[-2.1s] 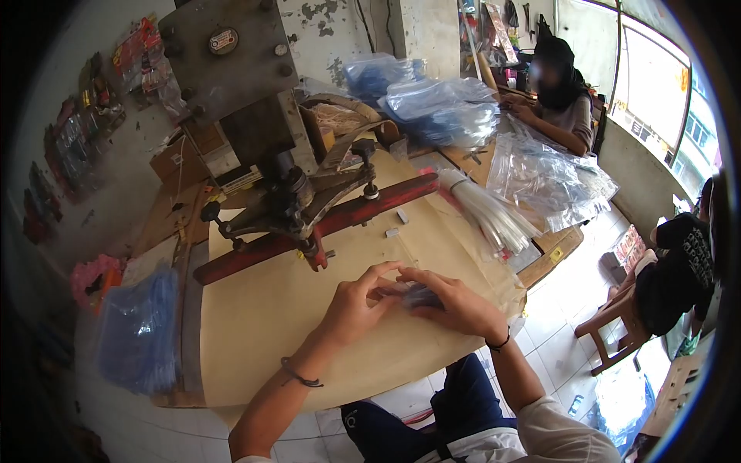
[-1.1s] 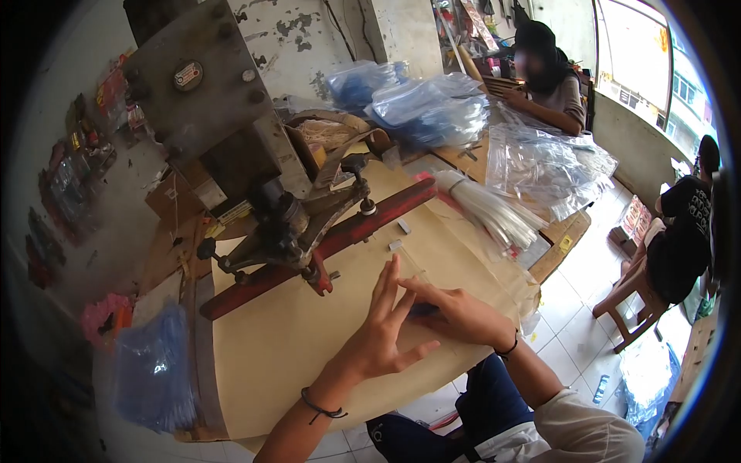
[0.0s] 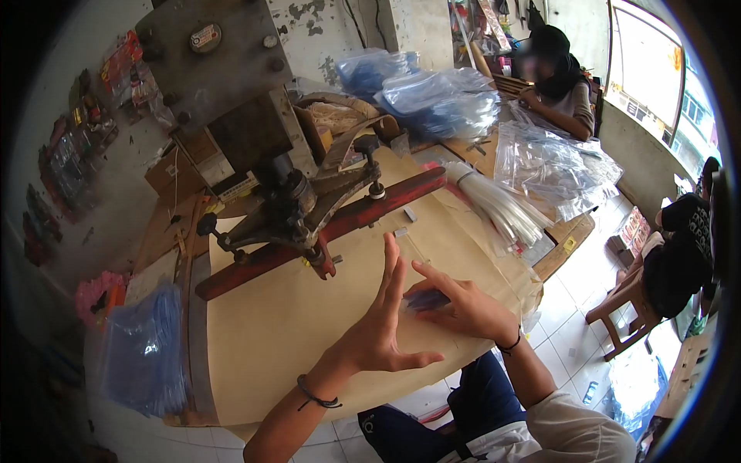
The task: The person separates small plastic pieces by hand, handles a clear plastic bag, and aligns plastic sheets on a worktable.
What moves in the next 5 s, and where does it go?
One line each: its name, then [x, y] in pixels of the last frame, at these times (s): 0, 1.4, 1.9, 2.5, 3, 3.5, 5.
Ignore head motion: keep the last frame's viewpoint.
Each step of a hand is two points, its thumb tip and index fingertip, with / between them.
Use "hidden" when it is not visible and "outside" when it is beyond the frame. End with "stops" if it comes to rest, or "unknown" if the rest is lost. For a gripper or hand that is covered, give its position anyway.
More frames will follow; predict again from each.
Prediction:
stack of small blue plastic pieces: [426, 300] [423, 305] [425, 291] [430, 298] [583, 240] [575, 229] [571, 228]
left hand: [439, 364]/[399, 248] [416, 314]/[404, 249] [414, 299]/[412, 260] [415, 310]/[417, 286] [442, 428]/[432, 408] [426, 434]/[417, 427] [335, 449]/[337, 441]
right hand: [425, 319]/[413, 261] [423, 316]/[414, 271] [423, 305]/[421, 277] [434, 309]/[433, 291] [579, 248]/[580, 235] [574, 238]/[574, 223] [574, 236]/[575, 215]

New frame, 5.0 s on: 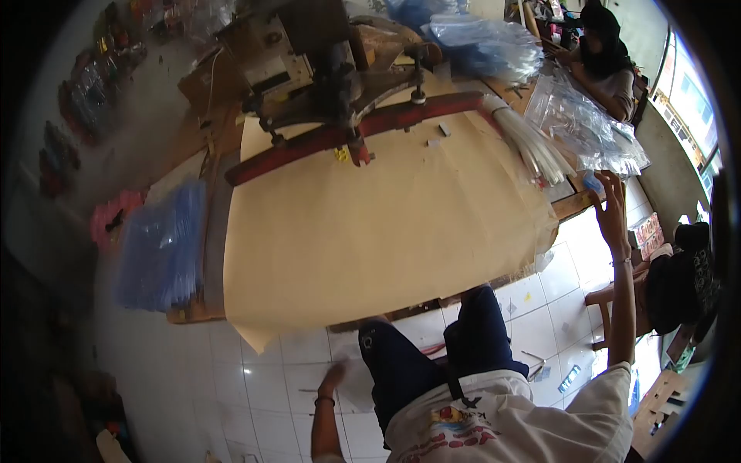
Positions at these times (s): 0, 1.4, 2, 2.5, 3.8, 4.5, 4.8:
left hand: [330, 365]/[332, 357] [338, 402]/[343, 393] [202, 360]/[188, 365] [175, 248]/[161, 245] [135, 276]/[135, 270] [118, 259]/[113, 257] [119, 252]/[119, 255]
right hand: [594, 192]/[598, 172] [378, 267]/[359, 231] [410, 242]/[405, 239] [414, 241]/[409, 239] [419, 249]/[412, 244] stops

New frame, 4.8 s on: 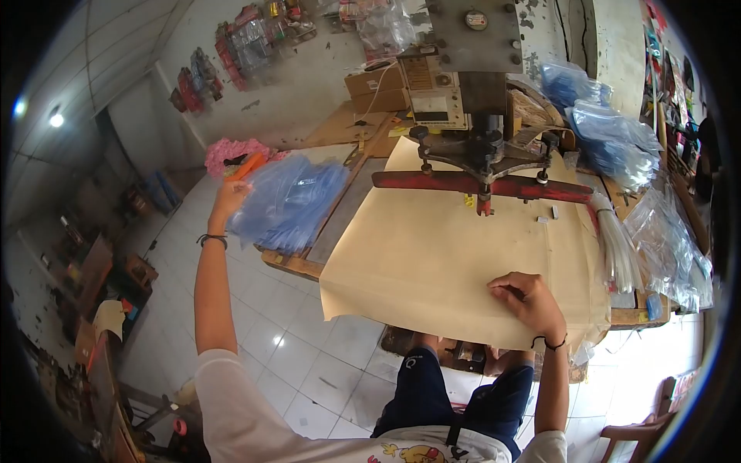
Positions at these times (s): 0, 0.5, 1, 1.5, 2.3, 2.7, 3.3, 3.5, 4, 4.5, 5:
clear plastic bag: [278, 191] [258, 180] [254, 174] [236, 141] [399, 271] [406, 264] [427, 261] [432, 256] [430, 253] [431, 242] [420, 233]
left hand: [251, 186]/[248, 188] [232, 171]/[229, 172] [221, 163]/[218, 165] [207, 134]/[205, 133] [416, 339]/[413, 315] [402, 352]/[386, 312] [308, 365]/[274, 344] [448, 312]/[414, 252] [418, 343]/[403, 297] [407, 297]/[410, 280] [405, 269]/[407, 250]
right hand: [498, 292]/[492, 286] [497, 292]/[492, 286] [497, 292]/[492, 287] [498, 293]/[492, 287] [477, 328]/[474, 297] [483, 312]/[480, 298] [488, 309]/[486, 297] [490, 308]/[486, 297] [487, 315]/[486, 291] [485, 295]/[484, 282] [461, 266]/[460, 246]

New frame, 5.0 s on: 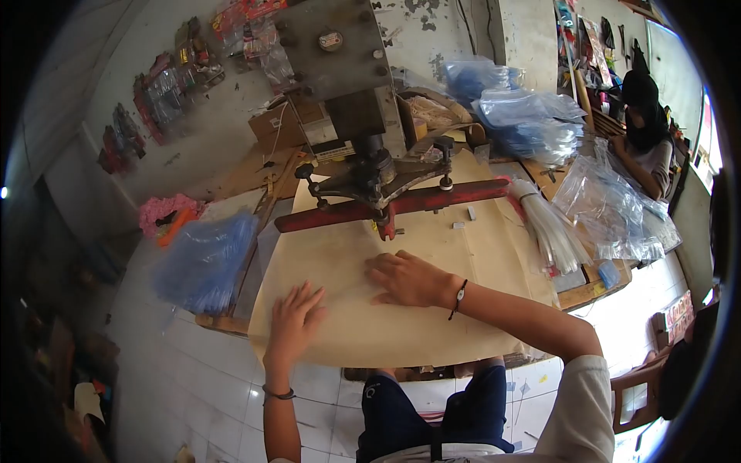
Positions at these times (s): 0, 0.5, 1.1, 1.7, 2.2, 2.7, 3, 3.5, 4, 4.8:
left hand: [322, 311]/[320, 290] [314, 288]/[313, 284] [310, 296]/[309, 293] [282, 318]/[282, 322] [272, 333]/[262, 329] [276, 320]/[276, 309] [284, 327]/[282, 315] [283, 326]/[283, 317] [285, 331]/[287, 321] [277, 331]/[285, 317]
right hand: [376, 296]/[372, 275] [382, 282]/[374, 268] [383, 283]/[375, 277] [387, 283]/[396, 287] [387, 279]/[395, 285] [384, 271]/[391, 276] [387, 267]/[389, 267] [409, 285]/[390, 281] [399, 271]/[388, 270] [404, 272]/[388, 269]

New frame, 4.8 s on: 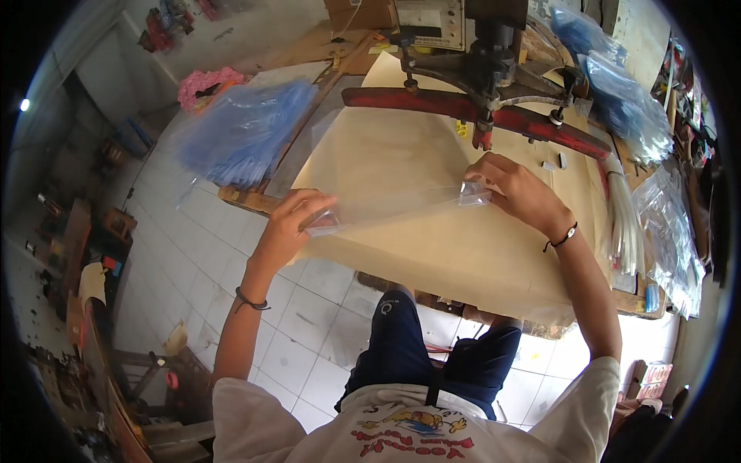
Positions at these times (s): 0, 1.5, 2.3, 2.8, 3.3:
clear plastic bag: [388, 171] [363, 173] [374, 168] [377, 169] [377, 175]
left hand: [317, 221]/[332, 207] [330, 243]/[329, 240] [330, 237]/[323, 217] [352, 250]/[331, 215] [397, 227]/[400, 200]
right hand: [490, 194]/[475, 184] [355, 238]/[342, 221] [348, 232]/[344, 220] [381, 230]/[373, 215] [477, 206]/[482, 191]

